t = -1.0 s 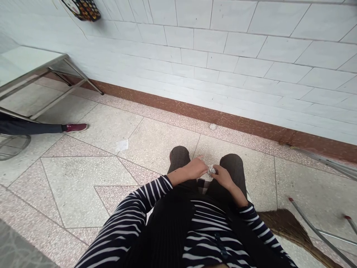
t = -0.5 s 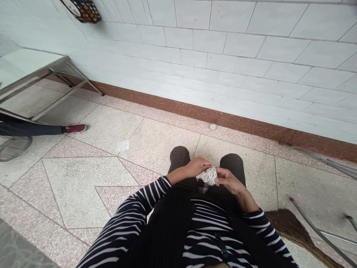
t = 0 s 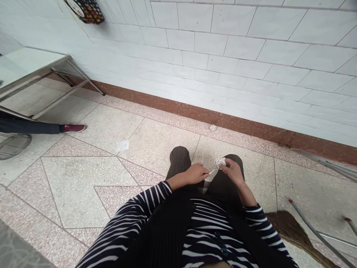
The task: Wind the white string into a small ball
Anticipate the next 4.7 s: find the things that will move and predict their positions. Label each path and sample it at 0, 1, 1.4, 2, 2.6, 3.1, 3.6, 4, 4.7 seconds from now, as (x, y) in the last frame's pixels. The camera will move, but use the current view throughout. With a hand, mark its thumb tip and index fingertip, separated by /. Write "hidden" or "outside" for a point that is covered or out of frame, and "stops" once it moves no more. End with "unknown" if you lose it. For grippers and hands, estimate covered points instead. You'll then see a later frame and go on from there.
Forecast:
small ball of white string: (220, 162) (217, 158) (222, 154) (220, 155) (208, 171) (210, 165) (213, 164) (227, 155) (214, 171)
left hand: (208, 176)/(203, 180) (208, 166)/(208, 169) (212, 163)/(210, 168) (211, 169)/(208, 173) (208, 164)/(206, 167) (209, 160)/(208, 164) (213, 154)/(213, 158) (214, 176)/(209, 181) (213, 165)/(214, 167)
right hand: (217, 165)/(221, 167) (219, 159)/(219, 158) (222, 156)/(223, 156) (217, 158)/(221, 160) (208, 173)/(211, 173) (209, 169)/(210, 168) (215, 168)/(215, 167) (225, 159)/(229, 159) (216, 176)/(214, 172)

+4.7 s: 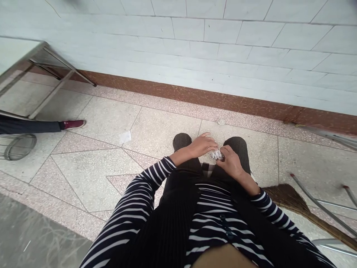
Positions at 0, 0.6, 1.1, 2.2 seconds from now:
small ball of white string: (216, 154) (221, 152) (220, 147) (231, 137)
left hand: (215, 149)/(216, 151) (216, 146)/(218, 149) (217, 150)/(217, 152) (217, 158)/(213, 164)
right hand: (219, 159)/(216, 155) (222, 159)/(222, 153) (221, 149)/(225, 141) (229, 140)/(236, 135)

